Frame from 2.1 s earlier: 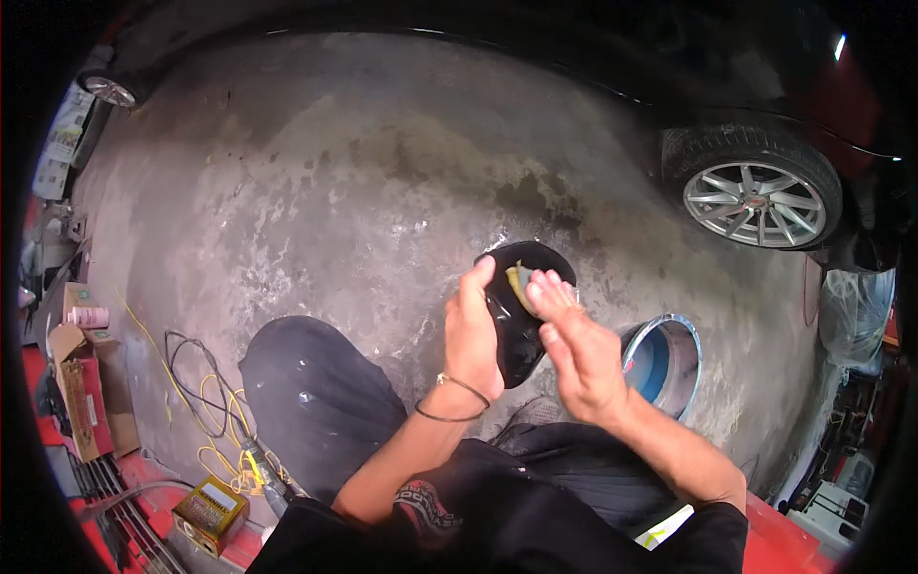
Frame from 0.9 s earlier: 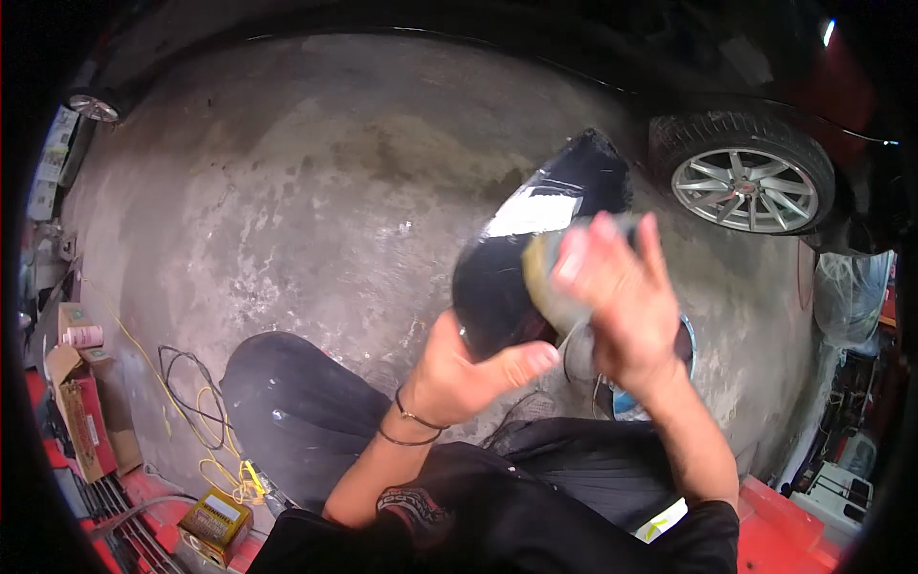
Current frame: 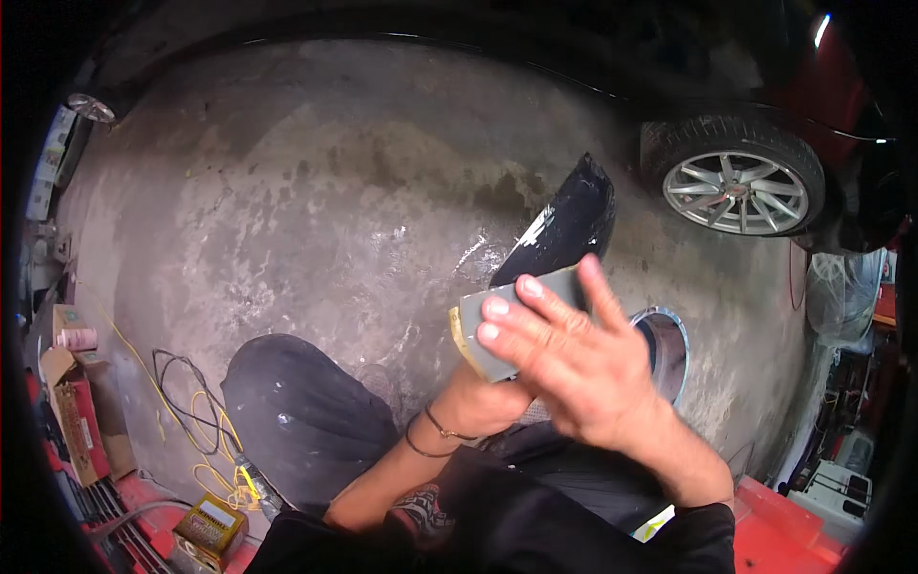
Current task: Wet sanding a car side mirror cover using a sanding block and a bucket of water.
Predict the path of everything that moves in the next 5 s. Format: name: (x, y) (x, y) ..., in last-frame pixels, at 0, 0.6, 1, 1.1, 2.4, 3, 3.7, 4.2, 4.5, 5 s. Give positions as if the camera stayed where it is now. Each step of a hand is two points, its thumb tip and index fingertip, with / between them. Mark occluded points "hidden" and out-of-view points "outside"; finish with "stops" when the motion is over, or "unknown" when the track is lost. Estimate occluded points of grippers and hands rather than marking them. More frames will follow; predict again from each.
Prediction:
black side mirror cover: (556, 251) (545, 267) (553, 289) (548, 277) (535, 284) (546, 293) (536, 272) (546, 299) (461, 250) (402, 241)
grey and yellow sanding pad: (509, 319) (532, 279) (581, 215) (536, 270) (533, 244) (569, 204) (542, 273) (584, 214) (592, 270) (656, 347)
left hand: (551, 372)/(561, 331) (552, 358)/(553, 341) (563, 363)/(564, 359) (563, 362)/(563, 354) (547, 354)/(545, 326) (554, 352)/(548, 345) (543, 360)/(544, 333) (550, 370)/(555, 343) (497, 325)/(490, 289) (428, 296)/(407, 251)
right hand: (540, 357)/(503, 321) (561, 310)/(533, 270) (609, 259)/(587, 214) (583, 299)/(560, 252) (556, 295)/(534, 253) (592, 230)/(576, 197) (573, 308)/(539, 276) (605, 259)/(585, 213) (616, 262)/(607, 244) (659, 349)/(655, 328)

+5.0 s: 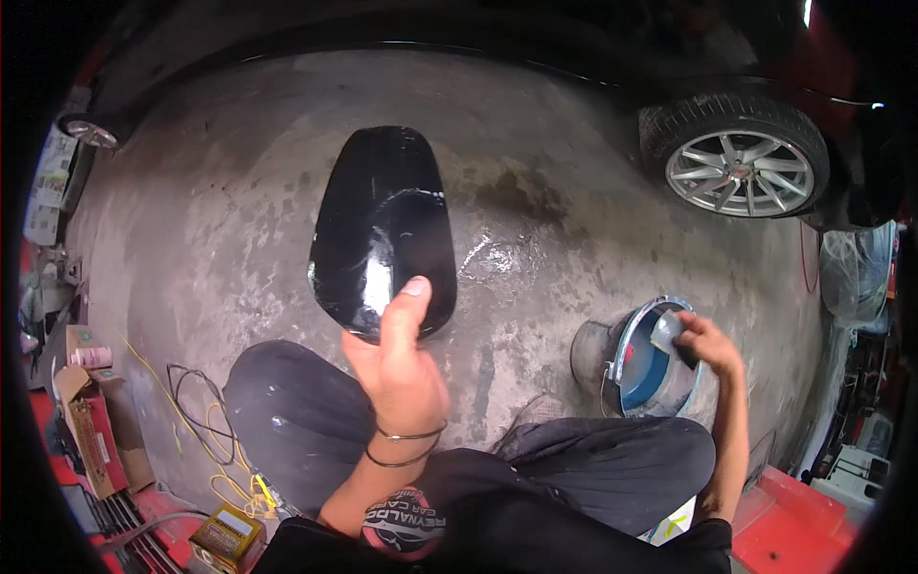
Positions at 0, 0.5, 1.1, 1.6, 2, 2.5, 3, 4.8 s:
black side mirror cover: (383, 232) (395, 231) (526, 303) (527, 364) (520, 373) (526, 372) (521, 288) (490, 269)
grey and yellow sanding pad: (670, 334) (649, 363) (634, 294) (631, 285) (647, 359) (671, 358) (539, 268) (535, 281)
left hand: (411, 286)/(390, 243) (419, 287)/(397, 247) (532, 352)/(516, 345) (538, 410)/(540, 377) (533, 412)/(535, 382) (544, 404)/(541, 386) (544, 343)/(539, 326) (405, 272)/(484, 248)
right hand: (673, 337)/(668, 315) (646, 370)/(651, 343) (646, 295)/(631, 276) (652, 285)/(642, 279) (651, 359)/(647, 353) (684, 353)/(676, 354) (581, 298)/(544, 259) (557, 316)/(515, 282)

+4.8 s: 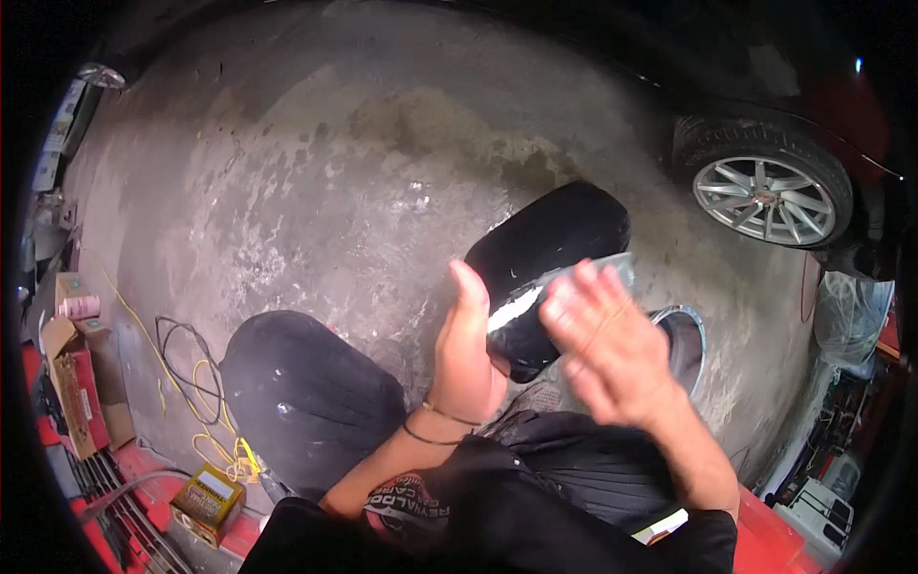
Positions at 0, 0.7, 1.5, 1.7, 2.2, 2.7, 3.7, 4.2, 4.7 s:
black side mirror cover: (542, 265) (537, 252) (570, 250) (582, 225) (601, 271) (584, 286) (589, 302) (589, 304) (579, 283)
grey and yellow sanding pad: (585, 284) (578, 300) (598, 281) (603, 276) (688, 212) (642, 201) (638, 245) (651, 232) (663, 203)
left hand: (448, 256)/(536, 239) (492, 266)/(535, 235) (563, 348)/(565, 260) (564, 351)/(568, 277) (581, 363)/(582, 349) (579, 357)/(572, 354) (581, 370)/(594, 328) (580, 385)/(594, 344) (576, 361)/(585, 324)
right hand: (599, 323)/(566, 283) (585, 338)/(558, 302) (640, 256)/(624, 203) (589, 310)/(559, 278) (675, 240)/(671, 187) (642, 247)/(637, 201) (607, 314)/(572, 289) (668, 221)/(665, 185) (668, 261)/(673, 230)

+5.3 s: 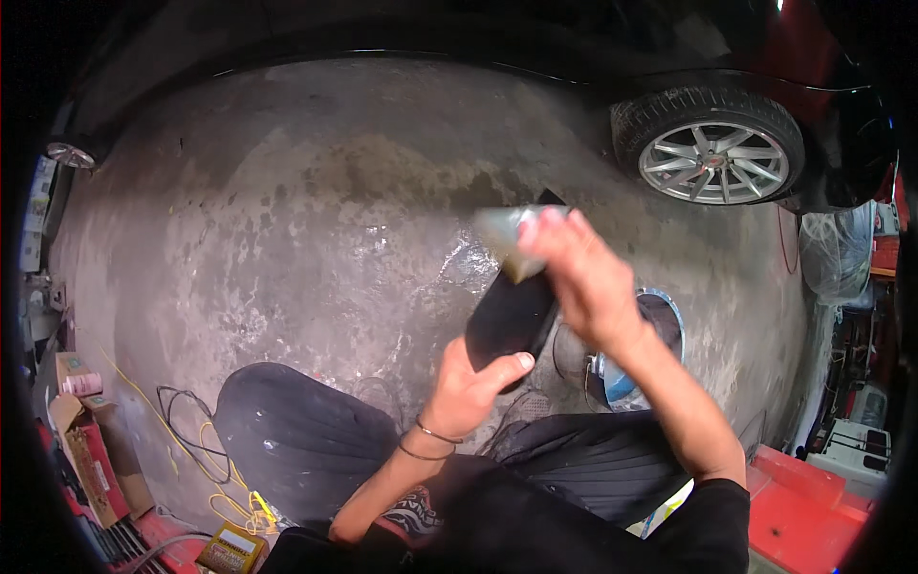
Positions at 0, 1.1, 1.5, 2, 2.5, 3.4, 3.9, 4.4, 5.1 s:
black side mirror cover: (514, 301) (524, 289) (529, 290) (537, 290) (541, 290) (537, 291) (535, 289) (539, 292) (505, 280)
grey and yellow sanding pad: (516, 238) (596, 351) (606, 367) (606, 367) hidden hidden hidden hidden hidden
grey and yellow sanding pad: hidden hidden (615, 338) (622, 344) (606, 339) (627, 328) (639, 324) (661, 345) (542, 330)
left hand: (524, 360)/(528, 325) (522, 349)/(507, 303) (528, 351)/(514, 306) (534, 352)/(524, 310) (533, 352)/(522, 310) (531, 356)/(523, 318) (532, 358)/(525, 322) (534, 364)/(524, 318) (456, 309)/(498, 279)
right hand: (545, 274)/(523, 246) (600, 341)/(611, 343) (620, 358)/(623, 350) (633, 376)/(632, 365) (622, 328)/(628, 327) (621, 329)/(631, 332) (638, 332)/(633, 327) (673, 333)/(659, 325) (549, 360)/(511, 329)

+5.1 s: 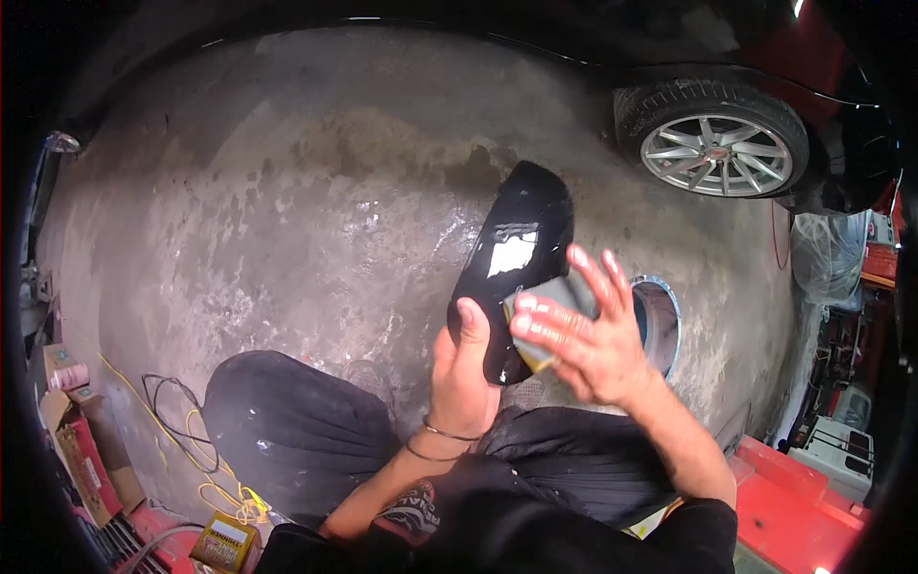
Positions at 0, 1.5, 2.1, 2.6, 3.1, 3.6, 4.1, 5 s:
black side mirror cover: (511, 265) (510, 274) (569, 284) (481, 272) (490, 287) (488, 251) (499, 279) (498, 300)
grey and yellow sanding pad: (548, 319) (555, 232) (613, 170) (502, 254) (522, 215) (512, 250) (510, 237) (521, 226)
left hand: (459, 295)/(502, 263) (517, 335)/(525, 312) (541, 371)/(548, 316) (513, 319)/(498, 265) (517, 324)/(497, 262) (512, 323)/(495, 261) (517, 331)/(511, 273) (518, 326)/(502, 261)
right hand: (550, 348)/(515, 316) (553, 276)/(517, 238) (616, 179)/(596, 156) (517, 292)/(493, 233) (510, 272)/(486, 206) (497, 289)/(474, 219) (518, 269)/(496, 200) (517, 266)/(479, 237)

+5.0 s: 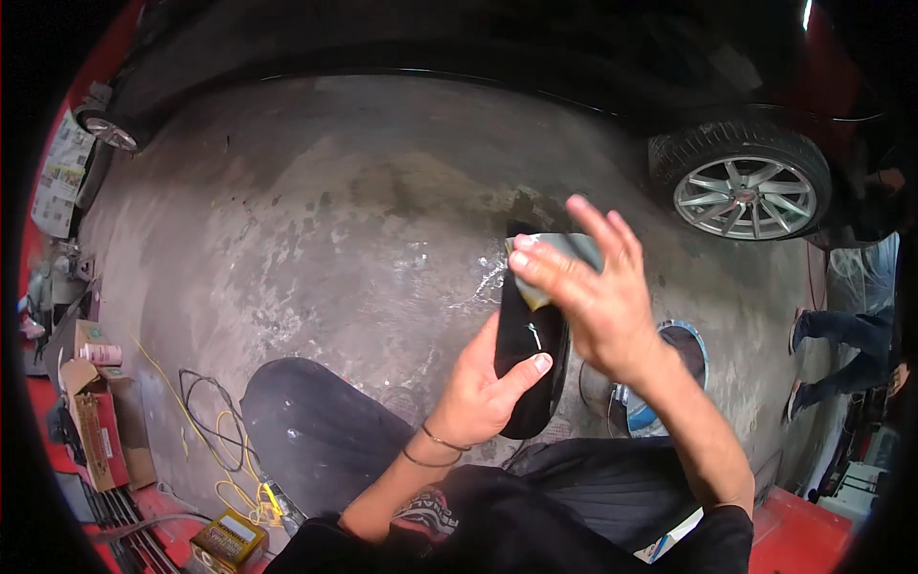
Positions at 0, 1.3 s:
black side mirror cover: (531, 333) (634, 305)
grey and yellow sanding pad: (552, 267) (661, 250)
left hand: (546, 356)/(537, 299) (630, 287)/(634, 260)
right hand: (549, 303)/(517, 275) (659, 291)/(667, 249)

